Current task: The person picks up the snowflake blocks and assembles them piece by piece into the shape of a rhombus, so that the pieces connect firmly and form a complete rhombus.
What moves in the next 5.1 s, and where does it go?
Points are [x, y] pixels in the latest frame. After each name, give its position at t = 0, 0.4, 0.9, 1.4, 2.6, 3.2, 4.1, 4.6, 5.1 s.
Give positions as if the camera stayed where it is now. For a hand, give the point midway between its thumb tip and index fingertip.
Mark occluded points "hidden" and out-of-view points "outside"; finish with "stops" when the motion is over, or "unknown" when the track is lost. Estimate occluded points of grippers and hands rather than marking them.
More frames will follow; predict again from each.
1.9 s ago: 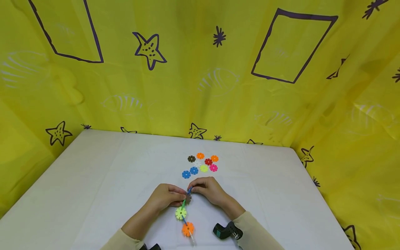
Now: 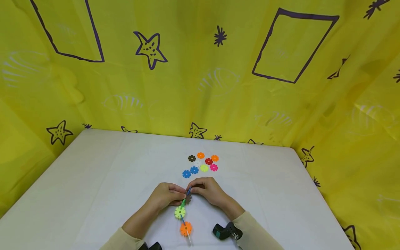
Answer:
right hand: [191, 191] [191, 190] [192, 189] [200, 179] [218, 167] [217, 168] stops

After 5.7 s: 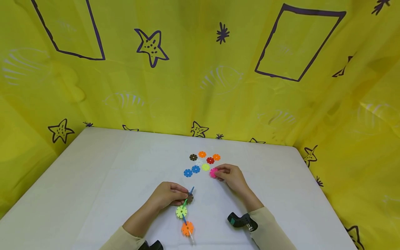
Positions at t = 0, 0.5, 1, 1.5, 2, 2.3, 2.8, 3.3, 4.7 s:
pink snowflake block: [214, 173] [212, 174] [209, 176] [205, 178] [202, 180] [201, 182] [198, 182] [196, 184] [195, 186]
right hand: [218, 172] [215, 173] [213, 174] [209, 176] [206, 177] [204, 179] [202, 181] [200, 182] [199, 185]

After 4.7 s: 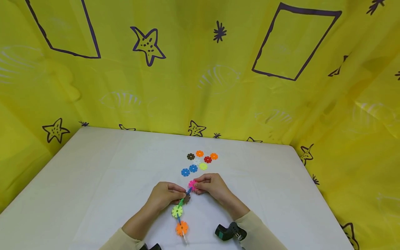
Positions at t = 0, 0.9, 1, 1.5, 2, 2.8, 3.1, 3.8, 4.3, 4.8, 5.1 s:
chain of connected snowflake blocks: [177, 211] [177, 211] [176, 211] [174, 211] [169, 214] stops
blue snowflake block: [189, 191] [188, 192] [189, 192] [188, 193] [182, 194] stops
left hand: [188, 195] [188, 195] [188, 195] [188, 191] [187, 187] stops
right hand: [197, 184] [196, 185] [197, 186] [196, 186] [190, 186] [211, 163] [218, 157] [218, 154] [217, 156] stops

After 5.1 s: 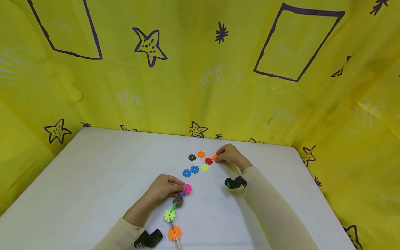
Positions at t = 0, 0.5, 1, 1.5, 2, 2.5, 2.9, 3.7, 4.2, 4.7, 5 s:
orange snowflake block: [215, 157] [217, 158] [219, 161] [218, 168] [215, 173] [213, 177] [209, 181] [202, 188] [196, 192] [194, 192] [193, 192]
right hand: [219, 159] [221, 158] [222, 162] [221, 168] [218, 175] [216, 179] [212, 182] [205, 189] [201, 195] [198, 195] [197, 195]

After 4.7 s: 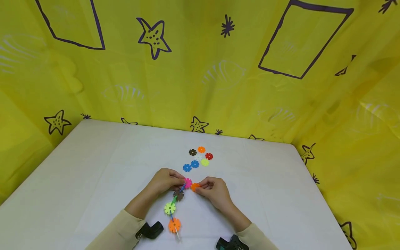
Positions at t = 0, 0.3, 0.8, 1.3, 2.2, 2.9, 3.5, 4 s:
right hand: [199, 190] [198, 190] [197, 190] [196, 190] [195, 190] [196, 190] [198, 189] [208, 176]

